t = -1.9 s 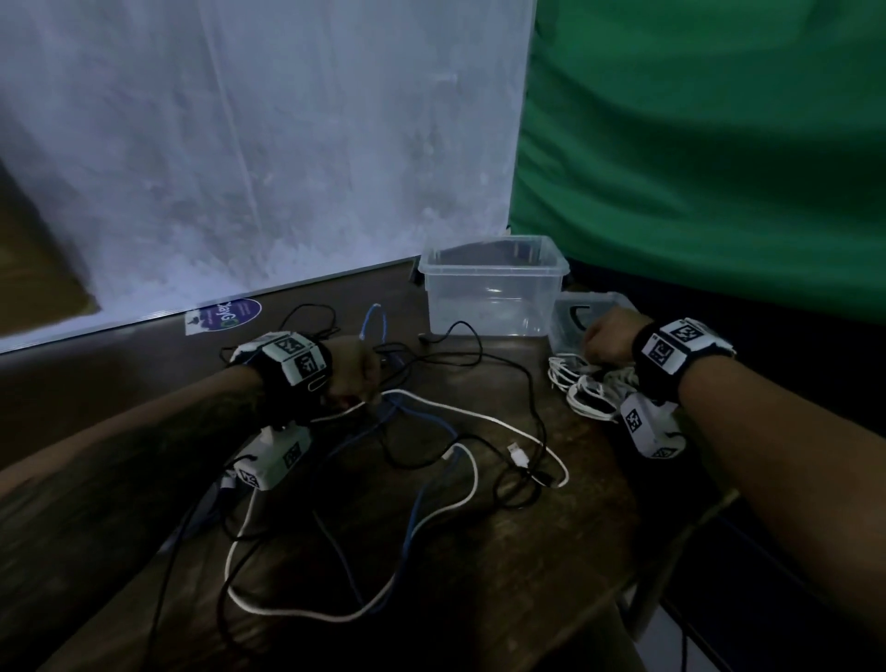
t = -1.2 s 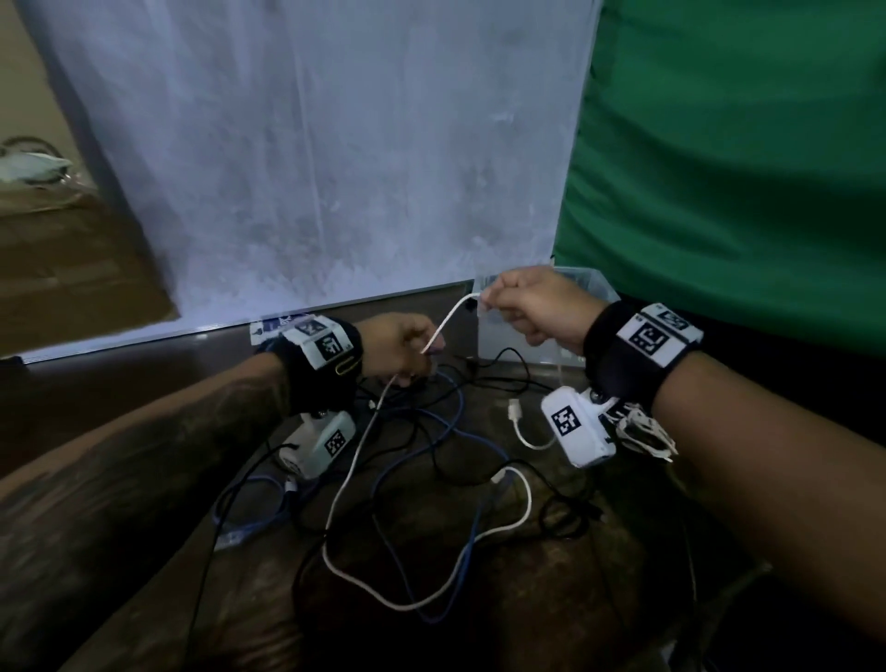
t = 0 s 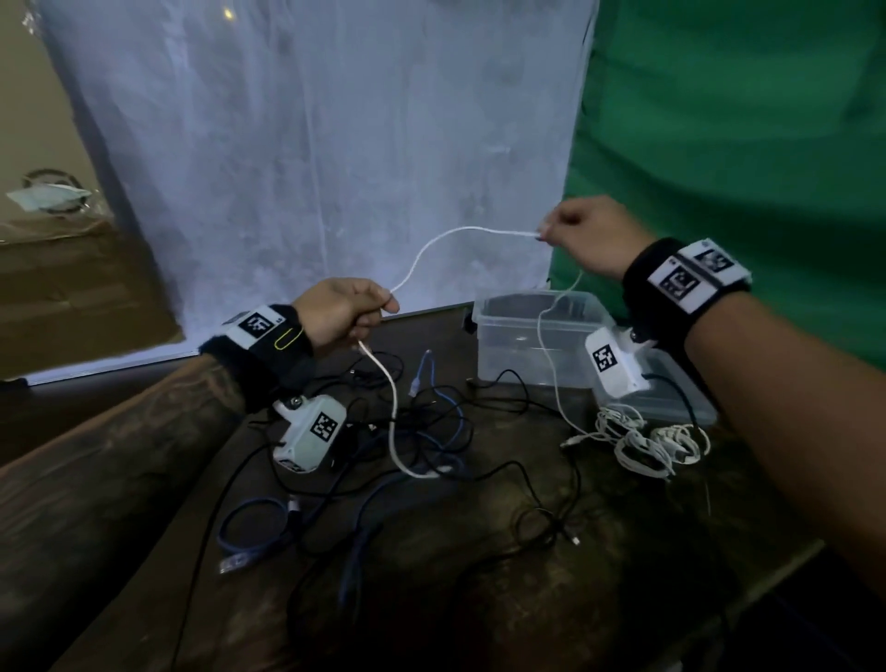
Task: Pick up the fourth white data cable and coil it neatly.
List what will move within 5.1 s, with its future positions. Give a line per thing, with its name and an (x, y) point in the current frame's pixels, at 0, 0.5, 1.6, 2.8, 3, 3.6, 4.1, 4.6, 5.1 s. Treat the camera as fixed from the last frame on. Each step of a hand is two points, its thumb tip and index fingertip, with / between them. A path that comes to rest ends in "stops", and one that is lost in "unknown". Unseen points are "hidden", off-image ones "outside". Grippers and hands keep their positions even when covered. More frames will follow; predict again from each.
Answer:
white data cable: (464, 229) (459, 232) (401, 333) (452, 362) (459, 366) (423, 371) (443, 363) (442, 368) (405, 356)
left hand: (385, 295)/(392, 312) (400, 290)/(400, 322) (402, 339)/(412, 343) (442, 375)/(455, 382) (452, 382)/(469, 386) (411, 343)/(425, 334) (439, 361)/(457, 365) (441, 349)/(457, 348) (401, 338)/(416, 338)
right hand: (546, 228)/(538, 235) (505, 205)/(493, 223) (407, 337)/(403, 343) (461, 356)/(461, 365) (471, 351)/(470, 357) (436, 395)/(418, 392) (449, 359)/(448, 375) (467, 354)/(457, 357) (426, 390)/(418, 394)

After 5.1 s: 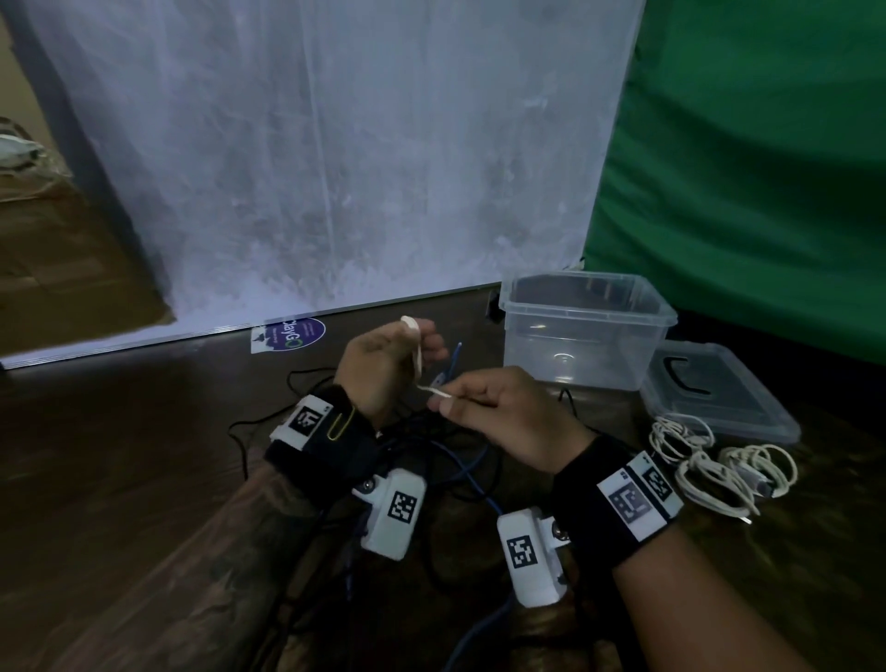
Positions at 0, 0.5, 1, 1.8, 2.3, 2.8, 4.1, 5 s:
white data cable: (417, 353) (470, 379) (403, 333) (458, 383) (468, 376) (467, 380) (472, 391) (484, 371)
left hand: (413, 330)/(432, 330) (472, 374)/(494, 381) (390, 307)/(405, 293) (450, 343)/(451, 368) (453, 344)/(462, 367) (448, 346)/(456, 372) (484, 361)/(479, 394) (472, 349)/(470, 362)
right hand: (442, 400)/(432, 403) (493, 351)/(490, 357) (446, 402)/(423, 395) (474, 376)/(476, 399) (478, 371)/(475, 377) (500, 361)/(489, 355) (491, 354)/(491, 332) (504, 364)/(495, 351)

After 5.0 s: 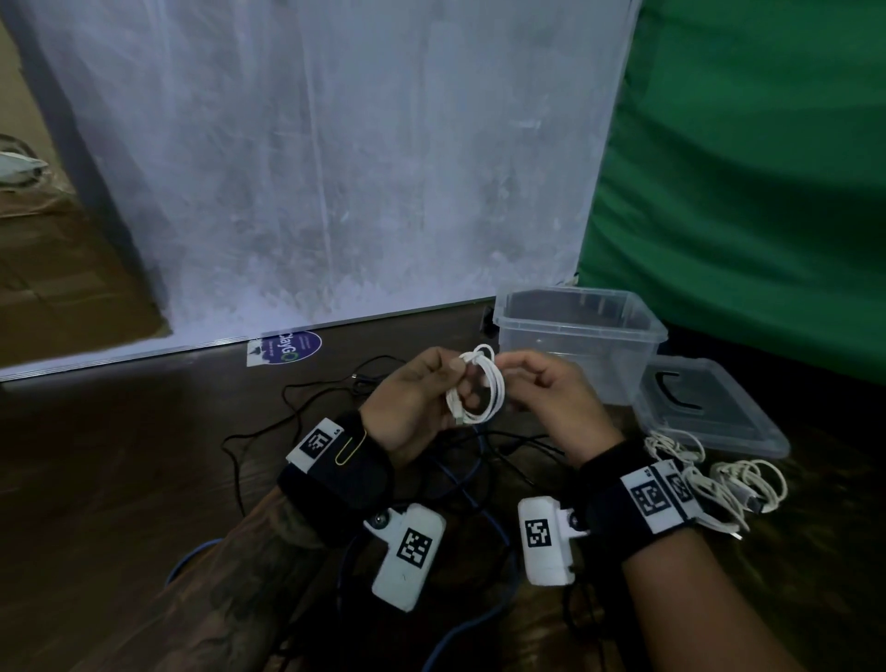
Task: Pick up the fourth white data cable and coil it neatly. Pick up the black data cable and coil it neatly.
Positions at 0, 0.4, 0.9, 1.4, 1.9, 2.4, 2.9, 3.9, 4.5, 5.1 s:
white data cable: (476, 387) (472, 394) (469, 391) (533, 380) (611, 424) (607, 437) stops
black data cable: hidden hidden (591, 591) (591, 591) (584, 521) (614, 420) (512, 399) (620, 143) (562, 334) (470, 329)
left hand: (465, 364)/(463, 378) (459, 373)/(465, 387) (451, 367)/(461, 379) (513, 359)/(521, 361) (541, 437)/(537, 438) (523, 346)/(521, 357) (370, 247)/(379, 255) (473, 370)/(471, 382) (481, 255)/(475, 270) (388, 287)/(397, 312)
right hand: (497, 379)/(488, 366) (457, 375)/(453, 390) (496, 385)/(490, 375) (562, 370)/(551, 363) (626, 408)/(621, 405) (570, 326)/(561, 358) (562, 335)/(601, 366) (690, 54)/(676, 88) (491, 241)/(489, 238) (504, 227)/(489, 226)

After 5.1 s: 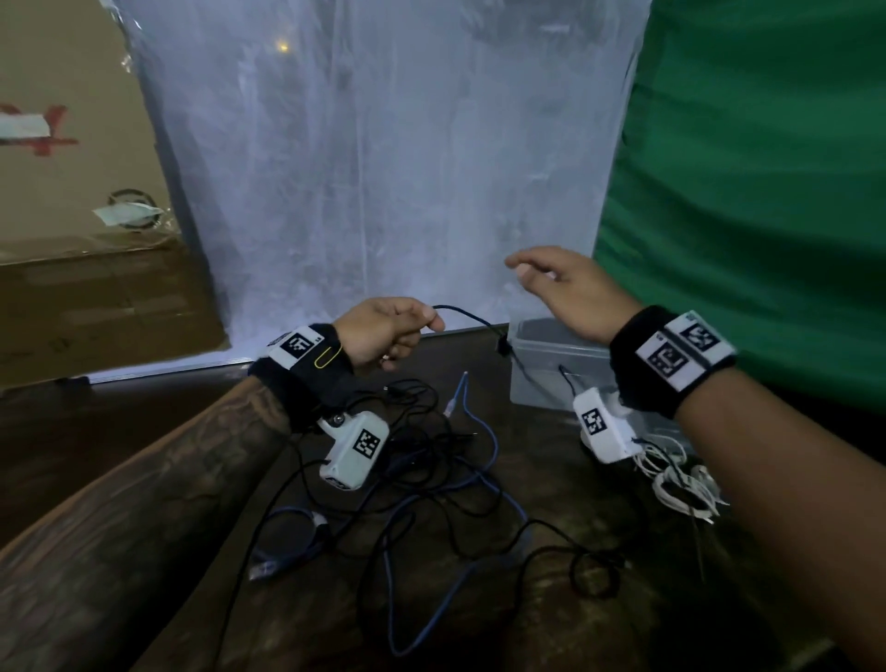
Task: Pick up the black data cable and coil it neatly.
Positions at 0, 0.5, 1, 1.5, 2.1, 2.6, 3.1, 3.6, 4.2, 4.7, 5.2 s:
black data cable: (498, 335) (453, 365) (445, 393) (482, 405) (446, 398) (482, 413) (460, 390) (482, 410) (457, 380) (474, 401) (479, 391)
left hand: (430, 310)/(437, 329) (444, 350)/(452, 340) (449, 390)/(458, 391) (482, 407)/(499, 413) (439, 378)/(452, 374) (481, 411)/(498, 420) (448, 370)/(462, 364) (481, 404)/(493, 417) (445, 363)/(462, 357) (473, 397)/(478, 415) (475, 378)/(477, 393)
right hand: (518, 268)/(507, 266) (467, 364)/(464, 375) (455, 403)/(452, 418) (493, 383)/(491, 389) (459, 430)/(446, 437) (490, 388)/(495, 399) (476, 428)/(461, 428) (487, 395)/(495, 407) (475, 419)/(459, 421) (475, 407)/(478, 426) (505, 381)/(513, 382)

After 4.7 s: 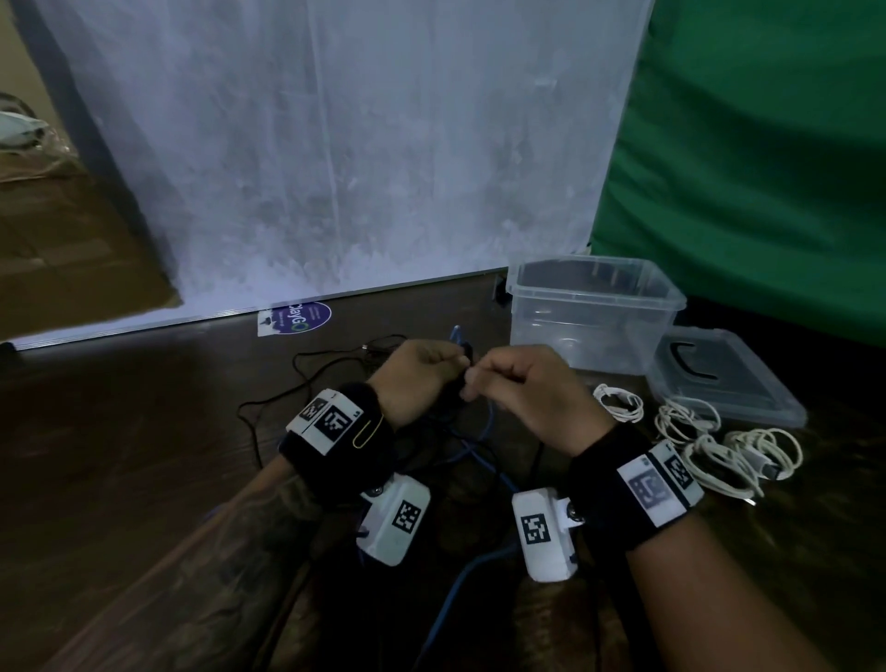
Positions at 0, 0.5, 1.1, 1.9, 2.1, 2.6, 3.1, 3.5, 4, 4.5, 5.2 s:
black data cable: (464, 371) (473, 360) (428, 347) (455, 350) (438, 341) (430, 349) (470, 370) (415, 346) (470, 364) (399, 317) (450, 352)
left hand: (464, 361)/(470, 384) (466, 338)/(469, 358) (415, 313)/(428, 312) (443, 311)/(457, 324) (422, 306)/(439, 310) (432, 328)/(447, 335) (468, 345)/(484, 356) (404, 316)/(420, 315) (472, 333)/(484, 361) (381, 282)/(392, 297) (436, 308)/(420, 339)
right hand: (467, 374)/(470, 398) (505, 340)/(515, 342) (451, 409)/(432, 410) (489, 350)/(478, 378) (473, 361)/(466, 381) (444, 397)/(442, 406) (506, 343)/(499, 343) (445, 410)/(429, 415) (504, 331)/(494, 346) (464, 382)/(445, 389) (457, 367)/(452, 376)

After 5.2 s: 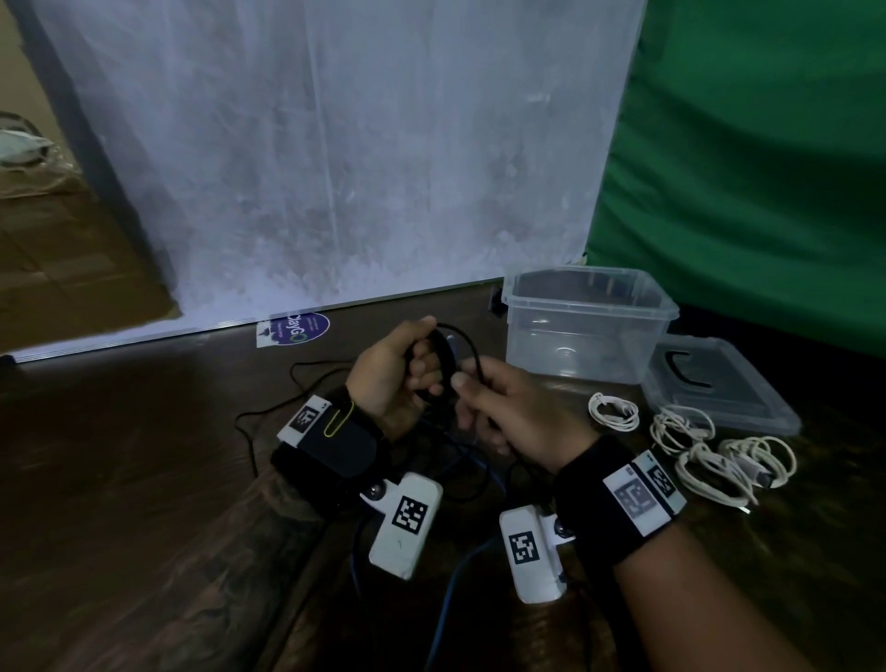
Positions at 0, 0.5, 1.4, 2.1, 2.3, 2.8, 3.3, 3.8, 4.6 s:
black data cable: (446, 363) (458, 363) (445, 359) (461, 374) (462, 376) (471, 372) (482, 390) (486, 381) (469, 369)
left hand: (432, 319)/(416, 350) (440, 324)/(461, 345) (420, 318)/(421, 346) (441, 336)/(441, 365) (441, 335)/(444, 366) (450, 340)/(455, 370) (491, 373)/(490, 372) (494, 364)/(471, 395) (456, 345)/(480, 354)
right hand: (453, 377)/(447, 386) (473, 364)/(463, 379) (508, 348)/(499, 339) (510, 345)/(503, 342) (494, 358)/(484, 357) (446, 420)/(470, 333) (490, 340)/(483, 352) (538, 321)/(527, 311) (506, 359)/(500, 346)

